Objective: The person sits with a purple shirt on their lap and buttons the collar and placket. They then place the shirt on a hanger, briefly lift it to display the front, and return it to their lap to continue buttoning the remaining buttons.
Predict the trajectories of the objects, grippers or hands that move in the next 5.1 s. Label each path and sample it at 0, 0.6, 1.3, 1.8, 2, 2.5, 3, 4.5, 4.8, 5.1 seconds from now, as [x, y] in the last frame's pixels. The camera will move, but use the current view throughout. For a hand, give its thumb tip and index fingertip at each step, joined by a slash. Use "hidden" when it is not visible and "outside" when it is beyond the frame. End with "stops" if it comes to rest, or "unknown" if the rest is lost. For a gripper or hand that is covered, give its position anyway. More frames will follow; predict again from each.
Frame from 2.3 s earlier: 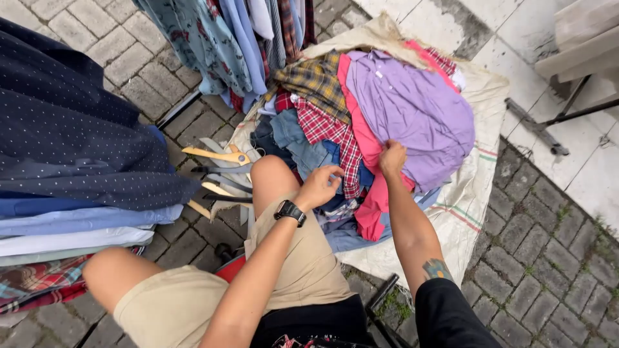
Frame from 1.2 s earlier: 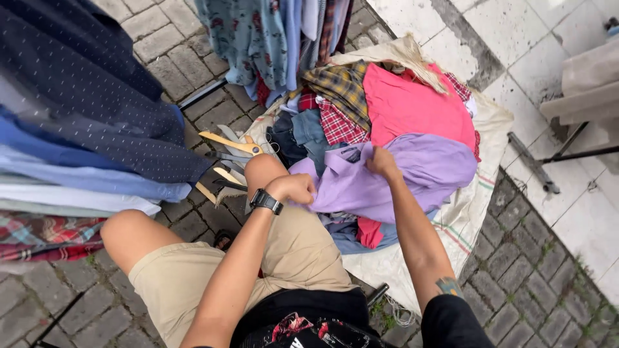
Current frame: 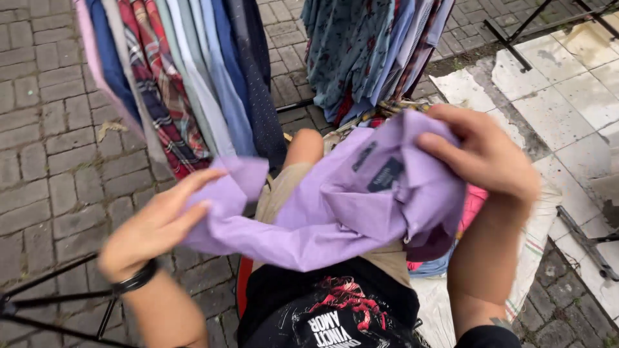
purple shirt: [348, 203] [335, 215] [323, 205] [333, 205] [335, 205] [336, 202] [333, 203] [339, 198] stops
left hand: [209, 206]/[221, 173] [336, 211]/[331, 185] [318, 213]/[311, 180] [325, 201]/[325, 199] [326, 203]/[325, 199] [330, 208]/[332, 206] [325, 202]/[327, 197] [346, 217]/[340, 205] [339, 214]/[335, 201] [337, 218]/[331, 187]
right hand: [419, 140]/[422, 141] [341, 177]/[348, 180] [317, 206]/[319, 204] [336, 198]/[334, 198] [328, 199]/[330, 198] [333, 200]/[329, 198] [328, 199]/[326, 199] [345, 205]/[341, 204] stops

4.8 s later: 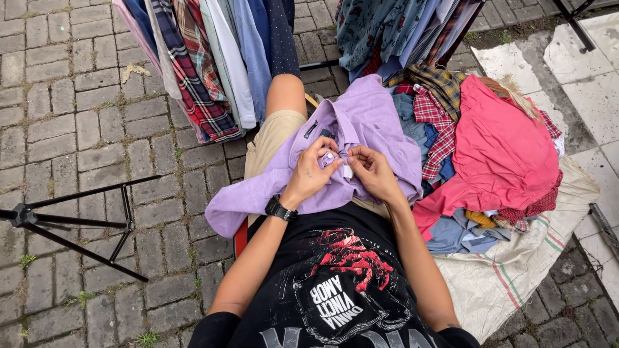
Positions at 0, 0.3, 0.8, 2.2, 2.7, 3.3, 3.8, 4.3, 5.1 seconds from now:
purple shirt: [343, 147] [345, 146] [345, 153] [347, 145] [349, 145] [349, 136] [352, 136] [349, 137] [354, 134]
left hand: [342, 163]/[339, 149] [339, 165]/[336, 131] [332, 150]/[332, 138] [354, 174]/[350, 176] [336, 158]/[332, 155] [371, 165]/[365, 153] [362, 153]/[357, 157] [362, 162]/[358, 158] [355, 151]/[355, 151]
right hand: [348, 159]/[344, 157] [347, 158]/[344, 156] [371, 142]/[375, 140] [356, 162]/[353, 162] [352, 161]/[362, 165] [374, 155]/[376, 148] [374, 155]/[383, 147] [365, 157]/[376, 134] [368, 149]/[379, 150]

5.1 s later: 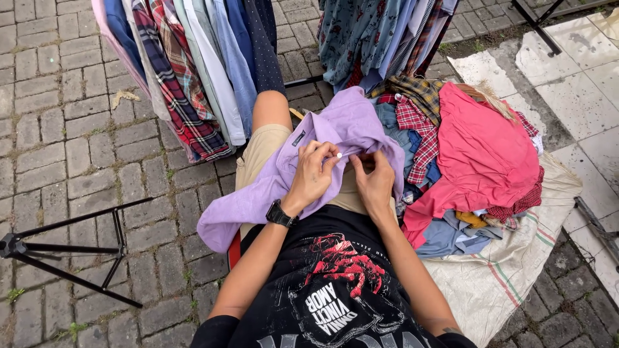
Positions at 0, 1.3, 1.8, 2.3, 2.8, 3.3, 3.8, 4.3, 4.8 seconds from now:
purple shirt: [337, 143] [340, 158] [336, 154] [334, 157] [333, 159] [330, 152] [337, 156] [327, 171] [331, 169]
left hand: [338, 158]/[338, 159] [334, 170]/[337, 170] [336, 174]/[340, 170] [334, 180]/[337, 176] [332, 184]/[338, 179] [335, 183]/[335, 173] [336, 173]/[341, 186] [316, 161]/[311, 155] [333, 173]/[336, 174]
right hand: [352, 156]/[362, 157] [343, 173]/[343, 171] [343, 171]/[341, 169] [342, 176]/[341, 170] [360, 157]/[357, 155] [367, 152]/[366, 151] [356, 176]/[368, 171] [348, 166]/[343, 167] [340, 169]/[338, 168]

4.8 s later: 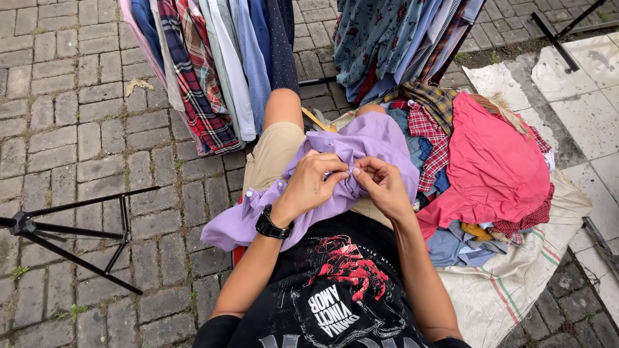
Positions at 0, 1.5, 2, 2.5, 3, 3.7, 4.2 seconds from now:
left hand: [346, 173]/[349, 175] [355, 183]/[336, 183] [346, 181]/[337, 184] [349, 179]/[341, 184] [345, 172]/[344, 173] [353, 182]/[350, 179] [353, 185]/[354, 180]
right hand: [353, 170]/[351, 169] [355, 171]/[356, 170] [350, 180]/[347, 176] [355, 177]/[354, 173] [364, 178]/[360, 178] stops

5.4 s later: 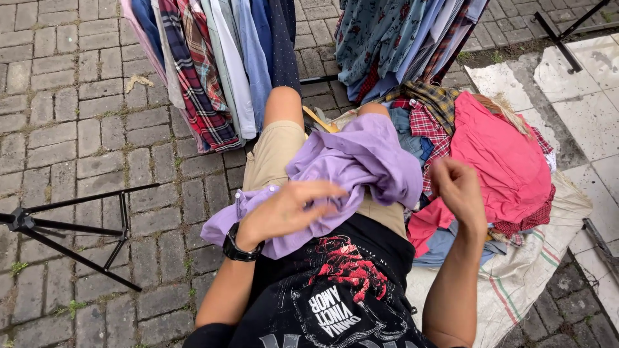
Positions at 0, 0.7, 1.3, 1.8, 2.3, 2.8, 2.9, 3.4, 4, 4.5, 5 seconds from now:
purple shirt: [334, 174] [322, 173] [343, 194] [331, 226] [331, 226] [331, 226] [331, 226] [331, 226] [341, 211] [333, 205] [335, 197]
black hanger: hidden hidden hidden hidden [329, 152] [324, 168] [324, 171] [322, 143] [384, 44] [413, 142] [392, 121]
left hand: [337, 206]/[346, 197] [281, 159]/[284, 162] [307, 232]/[315, 217] [368, 159]/[368, 164] [313, 125]/[314, 115] [333, 133]/[335, 125] [336, 135]/[336, 126] [326, 131]/[326, 125] [369, 127]/[355, 139] [320, 165]/[331, 148] [352, 161]/[373, 161]
right hand: [433, 161]/[430, 185] [329, 86]/[324, 80] [380, 173]/[380, 158] [336, 128]/[330, 137] [337, 148]/[336, 149] [328, 179]/[328, 179] [326, 180]/[326, 180] [325, 146]/[320, 147] [390, 60]/[379, 54] [399, 162]/[427, 138] [372, 147]/[374, 112]

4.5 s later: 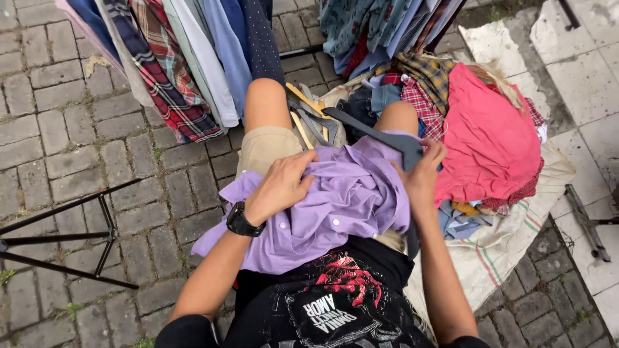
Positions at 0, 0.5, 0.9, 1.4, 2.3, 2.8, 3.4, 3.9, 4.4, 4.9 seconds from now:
purple shirt: [324, 203] [326, 198] [322, 203] [320, 194] [352, 126] [366, 82] [351, 100] [347, 99] [337, 98] [346, 85]
black hanger: [406, 147] [385, 129] [375, 196] [379, 132] [512, 20] outside [453, 62] [413, 75] [396, 54] [411, 12]
left hand: [310, 180]/[320, 161] [343, 182]/[365, 184] [336, 184]/[356, 151] [338, 176]/[339, 152] [350, 34]/[352, 27] outside outside outside [406, 18]/outside [399, 28]/[373, 7]
right hand: [391, 166]/[421, 143] [364, 156]/[365, 118] [343, 153]/[331, 158] [376, 142]/[368, 151] [478, 41]/[485, 28] outside [465, 88]/[448, 75] [389, 91]/[396, 59] [385, 47]/[391, 26] [424, 50]/[474, 10]

